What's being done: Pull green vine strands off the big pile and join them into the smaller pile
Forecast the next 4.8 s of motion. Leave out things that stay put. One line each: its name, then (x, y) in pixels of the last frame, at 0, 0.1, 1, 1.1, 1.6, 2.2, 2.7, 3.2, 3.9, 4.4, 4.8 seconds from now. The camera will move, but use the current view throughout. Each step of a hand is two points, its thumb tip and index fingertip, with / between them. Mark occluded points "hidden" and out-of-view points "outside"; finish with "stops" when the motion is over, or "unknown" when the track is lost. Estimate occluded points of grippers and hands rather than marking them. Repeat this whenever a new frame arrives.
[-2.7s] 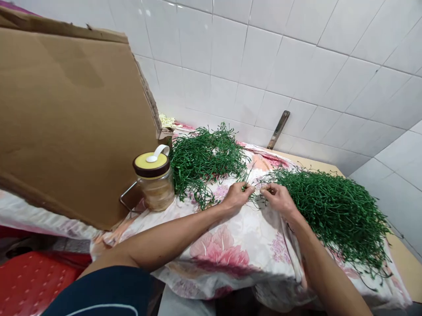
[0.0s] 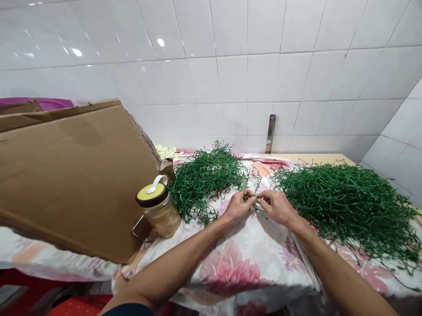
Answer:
small sprig of green vine strands: (256, 198) (256, 198) (259, 204) (259, 206) (258, 208) (256, 203) (256, 200) (254, 202) (255, 203) stops
left hand: (257, 198)/(253, 201) (257, 197)/(254, 202) (258, 206)/(255, 205) (257, 205)/(255, 206) (255, 204)/(255, 205) (255, 204)/(254, 205) (254, 205)/(254, 205) (255, 200)/(251, 201) (256, 202)/(252, 203) (256, 202)/(253, 204) (257, 208)/(256, 207)
right hand: (260, 200)/(256, 200) (260, 200)/(257, 203) (260, 207)/(263, 210) (259, 206)/(263, 211) (258, 205)/(264, 210) (260, 205)/(261, 211) (259, 204)/(260, 208) (257, 203)/(259, 207) (256, 205)/(262, 209) (260, 204)/(263, 210) (264, 203)/(265, 207)

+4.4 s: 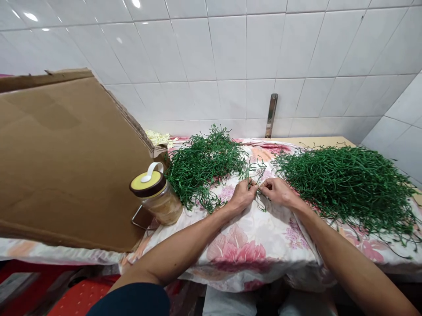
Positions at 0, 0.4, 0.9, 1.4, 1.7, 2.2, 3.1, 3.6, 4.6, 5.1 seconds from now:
right hand: (262, 189)/(265, 194) (266, 188)/(266, 191) (280, 168)/(280, 171) (281, 167)/(279, 171) (276, 172)/(274, 173) (262, 186)/(262, 186) (263, 187)/(261, 189) stops

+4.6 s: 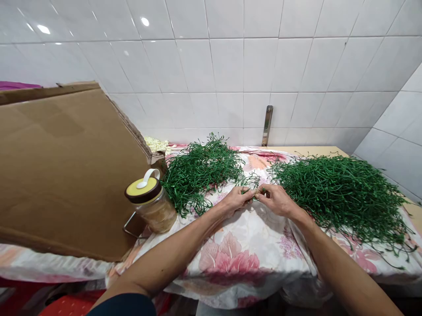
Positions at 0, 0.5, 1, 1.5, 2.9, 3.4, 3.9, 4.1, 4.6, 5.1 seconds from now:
left hand: (260, 191)/(250, 199) (254, 190)/(249, 199) (252, 191)/(247, 199) (252, 194)/(251, 199) (255, 186)/(248, 192) (253, 185)/(247, 192) (256, 189)/(249, 189) (255, 186)/(249, 189) (257, 188)/(251, 190) (256, 186)/(251, 192)
right hand: (258, 195)/(258, 199) (256, 194)/(257, 199) (256, 194)/(258, 198) (256, 194)/(257, 198) (276, 175)/(273, 168) (255, 193)/(255, 195) (257, 189)/(258, 193) stops

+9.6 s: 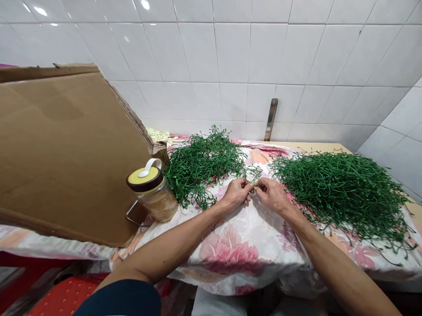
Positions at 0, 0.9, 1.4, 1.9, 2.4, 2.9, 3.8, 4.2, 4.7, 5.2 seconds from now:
left hand: (256, 182)/(253, 190) (257, 181)/(254, 188) (253, 182)/(251, 189) (253, 184)/(251, 190) (251, 184)/(250, 187) (252, 183)/(250, 185) (252, 176)/(250, 181) (256, 178)/(251, 182) (256, 179)/(251, 183) (256, 180)/(251, 186)
right hand: (257, 188)/(258, 192) (257, 184)/(257, 188) (255, 187)/(256, 192) (255, 187)/(260, 195) (255, 187)/(257, 193) (253, 187)/(257, 195) (264, 179)/(265, 177) (253, 184)/(253, 182) (255, 182)/(257, 188) (254, 185)/(257, 193)

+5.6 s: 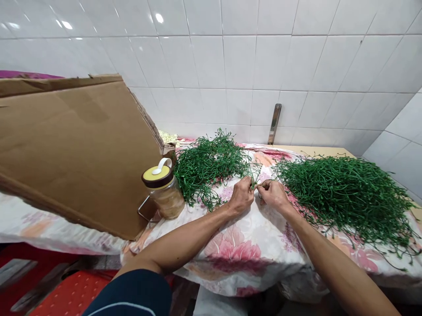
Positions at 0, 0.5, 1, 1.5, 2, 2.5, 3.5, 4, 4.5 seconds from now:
small sprig of green vine strands: (254, 181) (251, 172) (252, 173) (259, 180) (263, 179) (270, 177) (259, 181) (260, 183) (259, 184)
left hand: (256, 186)/(252, 189) (257, 178)/(251, 179) (261, 179)/(255, 180) (269, 189)/(262, 193) (270, 192)/(263, 197) (262, 194)/(262, 194) (262, 181)/(258, 182) (259, 184)/(259, 184) (259, 183)/(256, 184)
right hand: (258, 187)/(258, 193) (264, 183)/(265, 186) unknown

